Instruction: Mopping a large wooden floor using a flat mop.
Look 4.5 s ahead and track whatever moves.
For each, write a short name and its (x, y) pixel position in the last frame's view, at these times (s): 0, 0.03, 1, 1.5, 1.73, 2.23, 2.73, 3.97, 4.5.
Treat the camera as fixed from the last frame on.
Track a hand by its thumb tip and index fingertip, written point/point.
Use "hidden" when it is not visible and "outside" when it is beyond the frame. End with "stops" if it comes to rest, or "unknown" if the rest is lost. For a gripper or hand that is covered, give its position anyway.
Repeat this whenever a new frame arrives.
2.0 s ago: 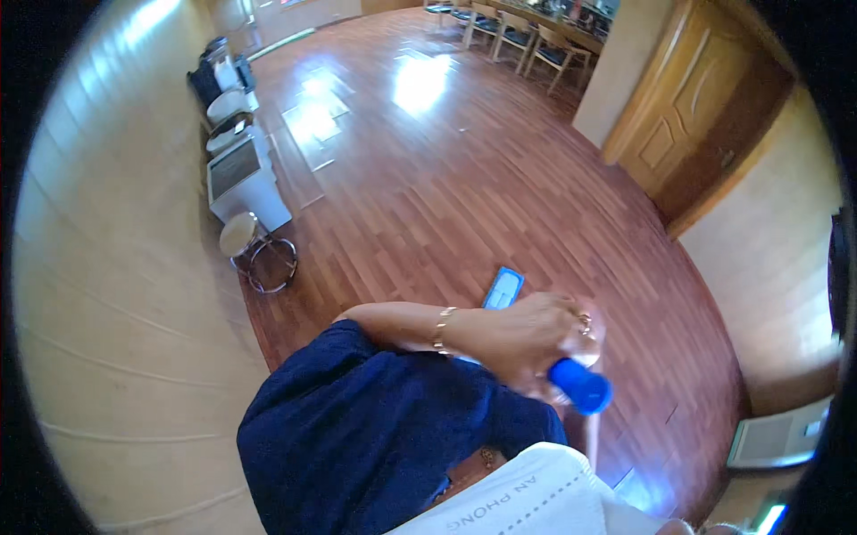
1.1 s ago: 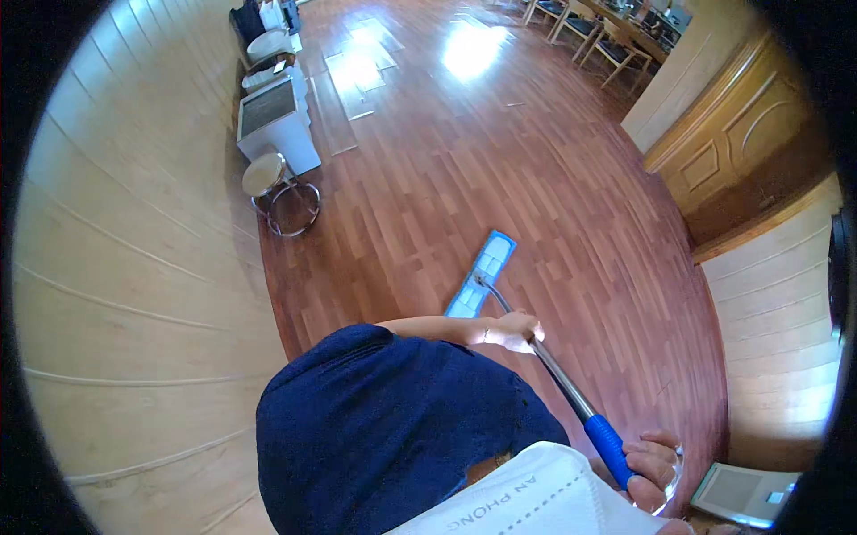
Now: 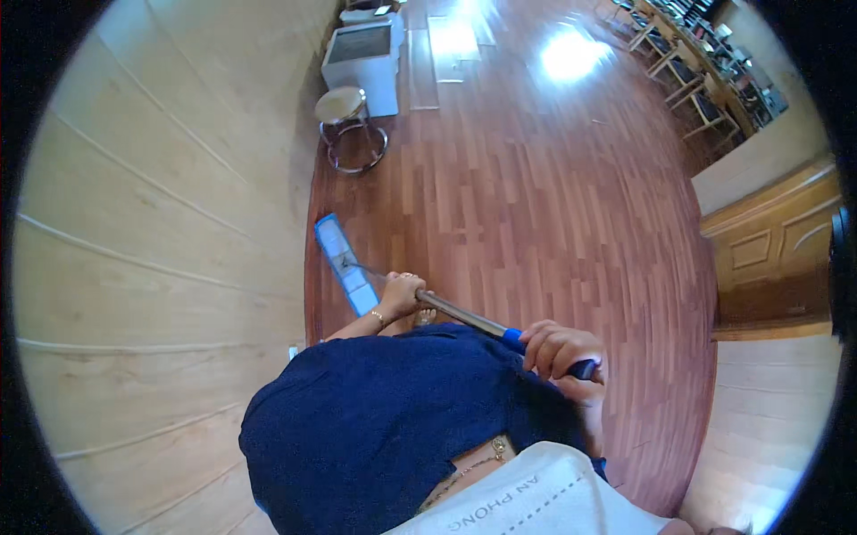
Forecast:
blue flat mop with metal handle: (427, 298) (428, 296) (525, 318) (541, 395) (557, 375) (578, 286) (543, 236) (573, 256) (601, 267)
left hand: (432, 298)/(419, 296) (433, 297)/(419, 296) (520, 326)/(514, 312) (497, 434)/(502, 432) (517, 415)/(521, 413) (561, 287)/(560, 285) (525, 246)/(519, 239) (555, 201)/(581, 158) (595, 181)/(588, 179)
right hand: (563, 390)/(559, 380) (562, 388)/(559, 379) (490, 470)/(506, 466) outside outside (583, 403)/(591, 394) (603, 326)/(603, 325) (538, 269)/(547, 275) (567, 276)/(568, 275)

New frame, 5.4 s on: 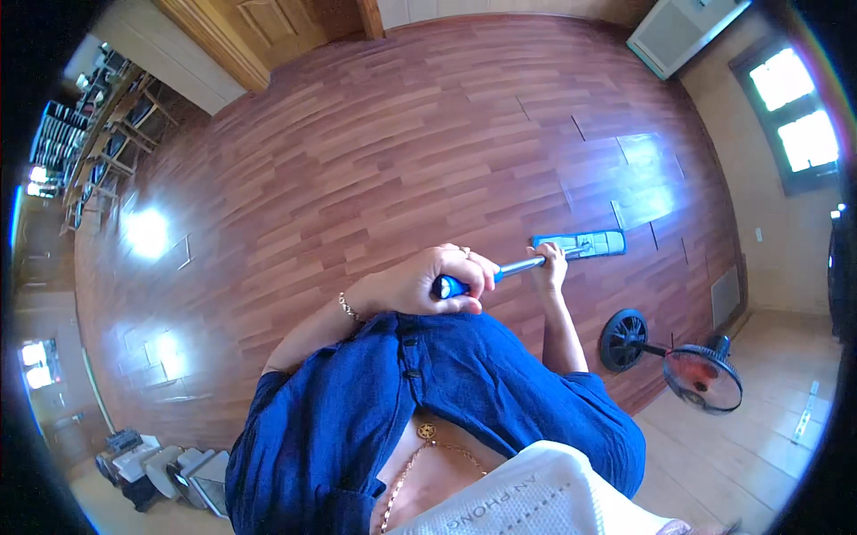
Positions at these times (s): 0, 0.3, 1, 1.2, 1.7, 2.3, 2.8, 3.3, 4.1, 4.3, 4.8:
blue flat mop with metal handle: (532, 263) (526, 238) (359, 233) (326, 273) (309, 275) (438, 142) (501, 126) (447, 104) (350, 225) (362, 274) (343, 277)
left hand: (477, 316)/(468, 301) (479, 296)/(473, 285) (368, 349)/(334, 338) (394, 409)/(360, 380) (363, 406)/(317, 393) (403, 202)/(391, 189) (473, 150)/(464, 133) (465, 140)/(455, 131) (474, 173)/(441, 189) (482, 202)/(449, 226) (431, 286)/(398, 305)
right hand: (527, 251)/(538, 258) (521, 230)/(530, 229) (364, 231)/(357, 225) (336, 273)/(329, 269) (323, 284)/(320, 280) (438, 158)/(443, 151) (500, 137)/(504, 135) (442, 113)/(443, 112) (356, 251)/(353, 253) (373, 294)/(368, 293) (352, 286)/(349, 276)

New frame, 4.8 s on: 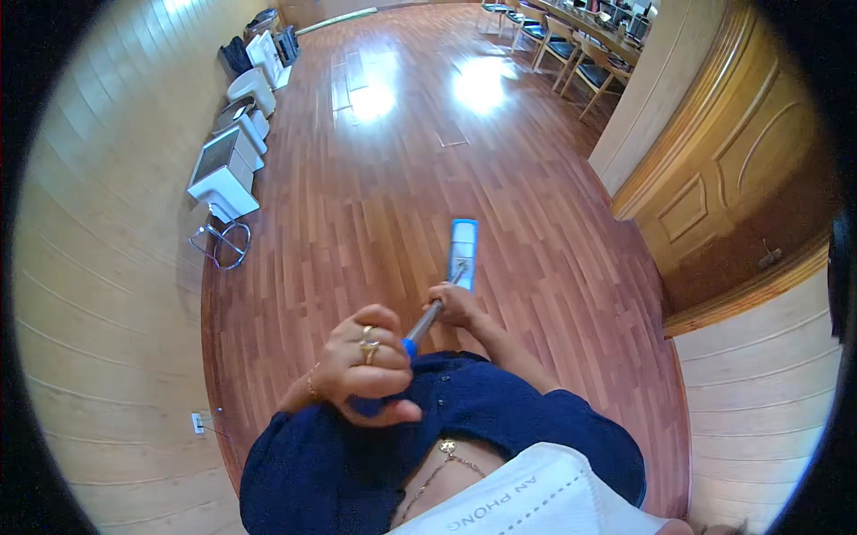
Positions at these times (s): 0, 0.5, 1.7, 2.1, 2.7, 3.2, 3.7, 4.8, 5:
blue flat mop with metal handle: (434, 310) (532, 306) (569, 208) (585, 211) (567, 288) (565, 257) (523, 225) (512, 267) (531, 308)
left hand: (425, 414)/(407, 385) (485, 338)/(484, 330) (566, 247)/(563, 235) (562, 265)/(577, 231) (567, 346)/(568, 338) (566, 323)/(568, 313) (518, 249)/(516, 243) (510, 300)/(501, 286) (522, 332)/(521, 323)
right hand: (425, 308)/(435, 305) (531, 301)/(535, 309) (542, 234)/(554, 218) (591, 257)/(595, 256) (619, 449)/(614, 456) (611, 380)/(608, 381) (560, 264)/(565, 267) (504, 381)/(519, 350) (475, 400)/(502, 390)

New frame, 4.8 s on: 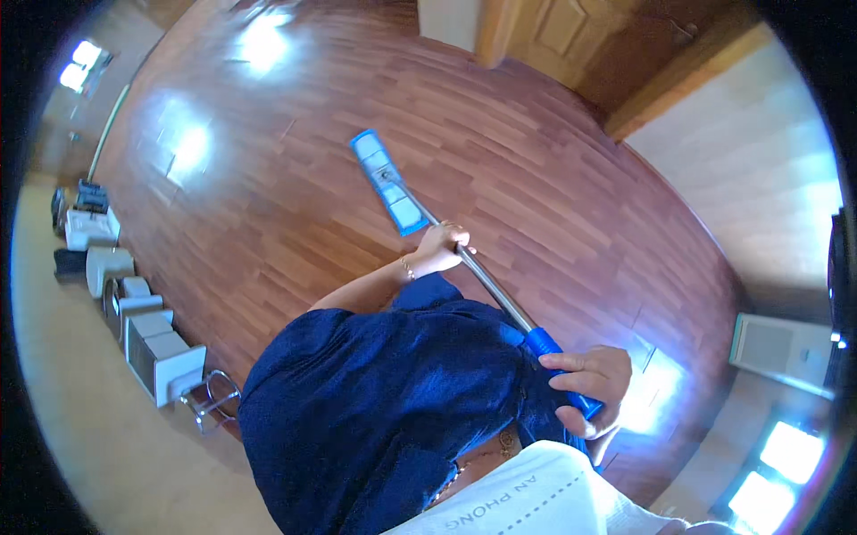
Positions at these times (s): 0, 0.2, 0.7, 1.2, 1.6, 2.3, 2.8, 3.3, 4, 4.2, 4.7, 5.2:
blue flat mop with metal handle: (465, 254) (510, 271) (569, 339) (518, 297) (436, 272) (345, 341) (399, 385) (473, 357) (539, 404) (509, 404) (409, 380) (372, 408)
left hand: (474, 252)/(455, 247) (505, 266)/(498, 260) (570, 379)/(572, 373) (549, 318)/(547, 313) (455, 243)/(440, 248) (356, 315)/(351, 314) (412, 345)/(411, 342) (473, 320)/(472, 319) (566, 417)/(564, 410) (546, 403)/(542, 398) (427, 329)/(412, 336) (385, 353)/(379, 361)
right hand: (562, 424)/(558, 398) (548, 441)/(562, 423) (601, 526)/(619, 519) (624, 495)/(640, 462) (518, 417)/(540, 377) (474, 425)/(447, 418) (551, 526)/(521, 526) (520, 534)/(526, 500) outside outside/(655, 530) (498, 497)/(506, 484) (474, 494)/(481, 483)

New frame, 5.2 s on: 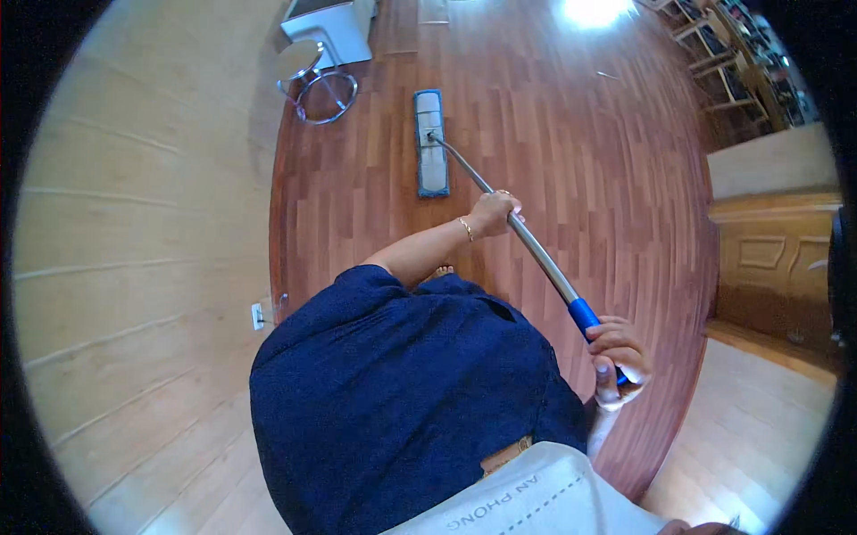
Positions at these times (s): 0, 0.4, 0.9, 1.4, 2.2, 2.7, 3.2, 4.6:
blue flat mop with metal handle: (516, 222) (472, 233) (432, 249) (426, 329) (426, 326) (452, 243) (440, 165) (385, 248)
left hand: (522, 220)/(507, 218) (481, 229)/(468, 228) (441, 224)/(430, 231) (430, 289)/(423, 306) (427, 292)/(419, 306) (464, 223)/(449, 226) (446, 175)/(443, 151) (259, 470)/(225, 438)
right hand: (594, 358)/(597, 358) (591, 367)/(597, 351) (578, 340)/(587, 324) (611, 358)/(605, 336) (593, 367)/(600, 346) (551, 387)/(574, 370) (447, 241)/(469, 243) (373, 254)/(376, 250)

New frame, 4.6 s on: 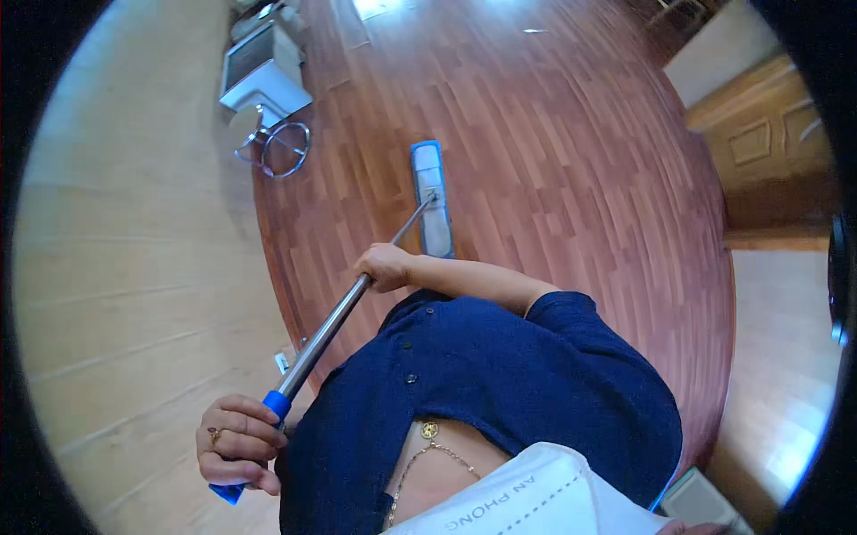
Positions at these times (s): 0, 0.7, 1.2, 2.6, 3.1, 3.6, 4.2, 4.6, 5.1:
blue flat mop with metal handle: (363, 282) (461, 197) (523, 310) (571, 361) (492, 283) (511, 293) (575, 380) (553, 406) (593, 383)
left hand: (294, 492)/(259, 471) (200, 209)/(221, 175) (328, 246)/(372, 219) (495, 395)/(516, 394) (287, 445)/(272, 450) (355, 401)/(345, 416) (519, 370)/(526, 365) (552, 388)/(560, 387) (575, 368)/(579, 372)
right hand: (368, 286)/(369, 282) (442, 195)/(455, 208) (489, 286)/(497, 294) (556, 335)/(563, 337) (467, 252)/(469, 238) (487, 260)/(490, 246) (559, 354)/(571, 355) (541, 393)/(542, 395) (583, 367)/(585, 369)

